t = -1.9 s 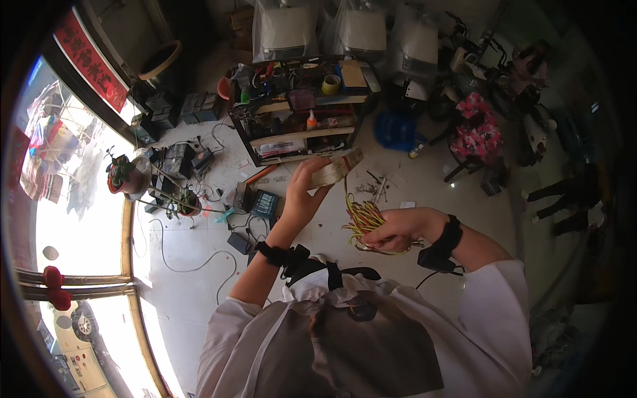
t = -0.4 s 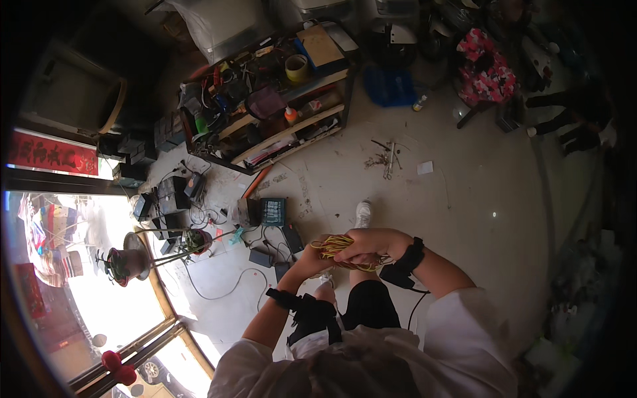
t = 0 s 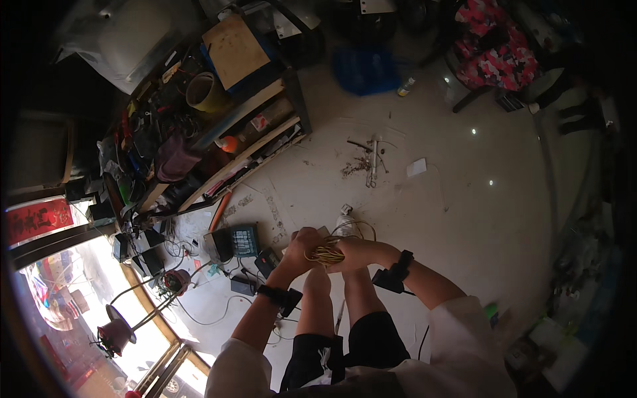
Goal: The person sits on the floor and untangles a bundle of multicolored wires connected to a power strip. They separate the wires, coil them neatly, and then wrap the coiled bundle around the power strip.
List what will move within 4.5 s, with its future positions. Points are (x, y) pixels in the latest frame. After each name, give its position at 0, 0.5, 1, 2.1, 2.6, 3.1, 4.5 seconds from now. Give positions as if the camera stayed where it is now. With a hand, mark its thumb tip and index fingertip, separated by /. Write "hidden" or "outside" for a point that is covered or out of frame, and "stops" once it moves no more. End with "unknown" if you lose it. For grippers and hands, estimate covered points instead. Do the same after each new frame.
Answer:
coiled yellow and red wire with plug: (326, 252) (326, 198) (315, 193) (314, 193) (308, 195) stops
off-white power strip with red tape: hidden (310, 186) (295, 187) (303, 195) (301, 202) stops
left hand: (325, 261)/(324, 246) (314, 205)/(314, 201) (302, 201)/(301, 200) (314, 214)/(312, 203) (303, 202)/(306, 208) (293, 197)/(298, 202) (312, 208)/(309, 206)
right hand: (328, 270)/(337, 261) (321, 217)/(328, 213) (318, 210)/(318, 207) (307, 209)/(308, 204) (344, 179)/(340, 169) (340, 183)/(336, 176) (309, 201)/(304, 199)

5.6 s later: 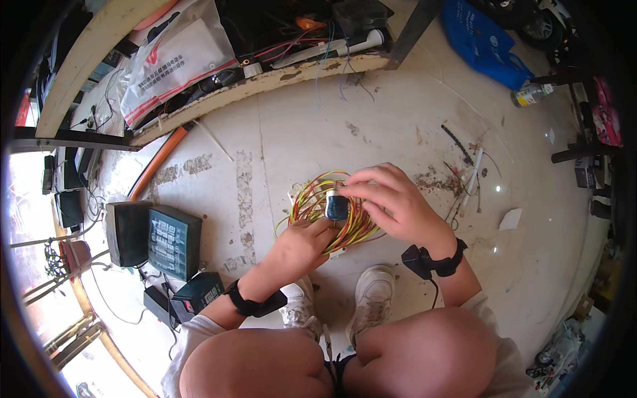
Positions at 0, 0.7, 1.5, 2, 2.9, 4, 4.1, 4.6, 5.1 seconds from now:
coiled yellow and red wire with plug: (333, 211) (343, 222) (325, 199) (337, 201) (383, 218) (367, 206) (365, 206) (359, 199) (366, 196)
left hand: (324, 251)/(333, 236) (313, 258)/(318, 247) (322, 224)/(317, 216) (339, 240)/(329, 218) (368, 264)/(378, 235) (341, 207)/(345, 189) (340, 210)/(346, 191) (327, 182)/(325, 163) (323, 213)/(289, 182)
right hand: (372, 206)/(359, 199) (371, 177)/(375, 165) (330, 211)/(332, 193) (324, 221)/(319, 198) (361, 209)/(360, 208) (407, 208)/(390, 202) (396, 205)/(406, 188) (369, 243)/(365, 224) (369, 225)/(362, 208)

